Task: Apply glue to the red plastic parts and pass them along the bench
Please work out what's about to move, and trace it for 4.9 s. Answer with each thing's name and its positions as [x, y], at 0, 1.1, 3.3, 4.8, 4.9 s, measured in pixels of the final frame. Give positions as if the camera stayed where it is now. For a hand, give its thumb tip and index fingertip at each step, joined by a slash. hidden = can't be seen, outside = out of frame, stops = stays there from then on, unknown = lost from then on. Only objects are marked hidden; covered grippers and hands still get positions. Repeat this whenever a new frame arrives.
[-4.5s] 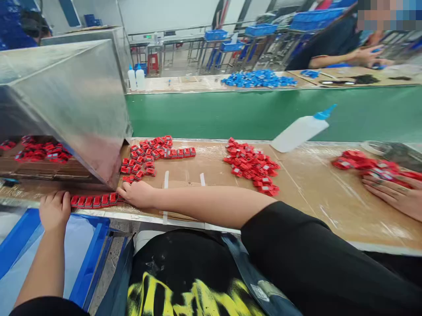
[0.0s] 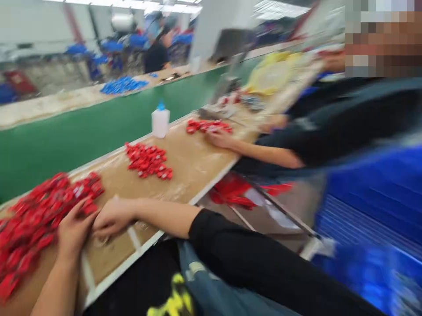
red plastic toy car body: [89, 208] [92, 210] [92, 194] [95, 204] [98, 205]
thin wooden glue stick: hidden [99, 199] hidden [100, 236] [100, 236]
right hand: [96, 241]/[109, 238] [94, 200]/[108, 204] [103, 190]/[94, 184] [98, 208]/[87, 201] [99, 208]/[88, 204]

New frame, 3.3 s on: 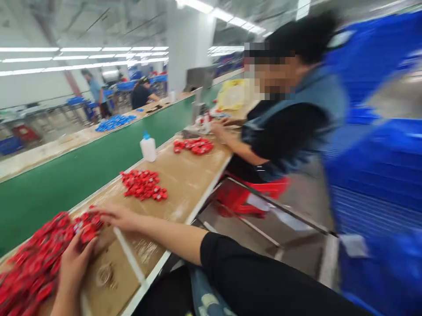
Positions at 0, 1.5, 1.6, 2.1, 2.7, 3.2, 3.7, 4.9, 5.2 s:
red plastic toy car body: [88, 231] [93, 242] [96, 242] [95, 241] [98, 245] [147, 202] [182, 173] stops
red plastic toy car body: hidden hidden hidden hidden hidden [90, 234] [99, 229] [96, 247] [97, 246]
thin wooden glue stick: hidden [99, 278] [99, 278] [99, 278] [99, 278] hidden hidden [101, 242] [101, 238]
right hand: [99, 224]/[91, 220] [95, 245]/[84, 239] [95, 245]/[85, 243] [94, 248]/[83, 239] [96, 260]/[86, 243] [161, 200]/[164, 185] [99, 241]/[100, 228] [104, 237]/[117, 239] [103, 235]/[115, 238]

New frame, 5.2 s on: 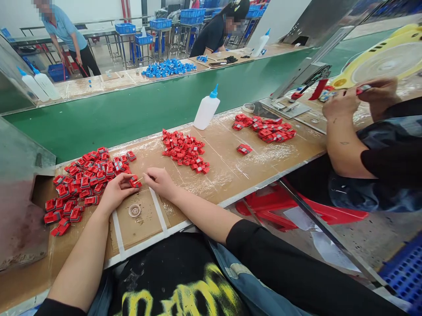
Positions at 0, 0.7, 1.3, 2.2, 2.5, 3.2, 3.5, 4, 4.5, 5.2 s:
red plastic toy car body: [134, 182] [133, 181] [130, 176] [134, 177] [137, 179] [133, 179] [134, 176] [172, 191] [250, 157] [250, 157]
red plastic toy car body: hidden hidden hidden hidden hidden hidden hidden [123, 173] [125, 173] [131, 181]
thin wooden glue stick: [142, 177] [140, 191] hidden hidden hidden [135, 205] stops
left hand: [139, 189]/[135, 178] [138, 187]/[133, 177] [135, 182]/[130, 168] [137, 182]/[135, 169] [140, 187]/[140, 173] [140, 185]/[138, 175] [141, 183]/[138, 174] [131, 179]/[126, 168] [128, 178]/[123, 166] [138, 189]/[136, 173]
right hand: [143, 175]/[153, 182] [142, 185]/[154, 191] [162, 153]/[164, 151] [140, 175]/[137, 171] [139, 180]/[134, 176] [132, 191]/[126, 168] [131, 190]/[124, 171] [170, 202]/[171, 186] [166, 189]/[171, 189] [137, 207]/[151, 205]

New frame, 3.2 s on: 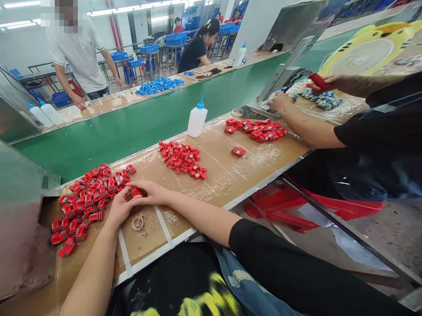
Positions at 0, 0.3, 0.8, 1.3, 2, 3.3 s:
red plastic toy car body: [135, 192] [136, 190] [174, 201] [246, 160] stops
red plastic toy car body: hidden hidden [125, 188] [127, 187] [133, 194] [137, 192]
thin wooden glue stick: [139, 219] [139, 219] [139, 219] [140, 218] [140, 217] [145, 187]
left hand: [141, 197]/[139, 188] [142, 196]/[139, 187] [132, 193]/[127, 182] [130, 192]/[124, 181] [140, 202]/[137, 186] [140, 199]/[138, 187]
right hand: [134, 205]/[127, 183] [134, 203]/[126, 186] [172, 213]/[172, 196] [166, 200]/[172, 199] [140, 220]/[153, 217] [146, 186]/[155, 193]

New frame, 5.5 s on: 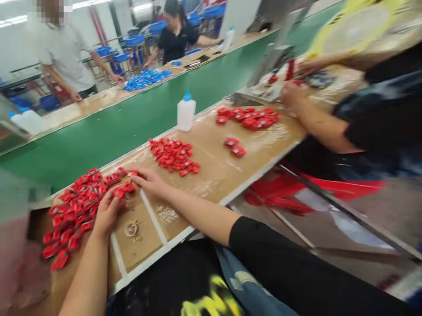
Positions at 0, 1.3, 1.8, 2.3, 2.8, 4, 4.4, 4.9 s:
red plastic toy car body: [120, 192] [119, 195] [116, 202] [152, 211] [215, 158] [215, 158] [215, 158] hidden
red plastic toy car body: [129, 186] [129, 186] [129, 186] [129, 186] [125, 200] [127, 203] [126, 203] [123, 202]
thin wooden glue stick: [135, 226] [135, 226] hidden hidden hidden [129, 199] [130, 199] [126, 231]
left hand: [120, 195]/[121, 186] [133, 199]/[128, 188] [128, 207]/[122, 198] [126, 207]/[121, 192] [130, 207]/[126, 194] [130, 210]/[126, 199] [130, 210]/[127, 199] [128, 208]/[124, 196]
right hand: [128, 179]/[123, 172] [124, 206]/[119, 207] [121, 217]/[110, 196] [155, 222]/[151, 204] [149, 212]/[158, 211] [129, 198]/[139, 201] [129, 198]/[140, 201] [124, 233]/[137, 227]

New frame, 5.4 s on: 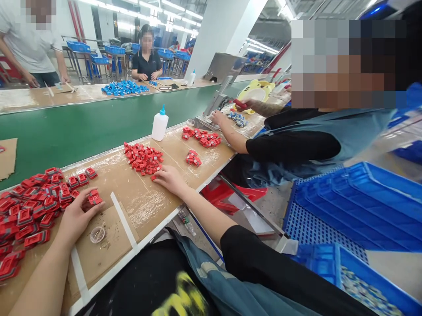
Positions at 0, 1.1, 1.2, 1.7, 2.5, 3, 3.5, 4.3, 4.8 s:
red plastic toy car body: [94, 197] [96, 197] [95, 198] [96, 199] [92, 198] [86, 199] [78, 205] [204, 163] [204, 163]
small red plastic insert: [155, 176] [118, 193] [115, 188] hidden hidden hidden hidden hidden hidden
cardboard sheet with red parts: [5, 158] [5, 158] [5, 158] [5, 158] [5, 158] [5, 158] [5, 158] [39, 144] [44, 141]
left hand: [104, 203]/[98, 190] [104, 202]/[98, 191] [104, 203]/[98, 191] [103, 205]/[95, 188] [101, 201]/[98, 190] [95, 196]/[91, 185] unknown
right hand: [155, 181]/[156, 176] [116, 200]/[118, 192] [113, 194]/[112, 190] [97, 202]/[96, 197] [96, 204]/[83, 196] [86, 209]/[75, 196] [85, 207]/[73, 204] [119, 136]/[119, 136] [84, 134]/[87, 136]

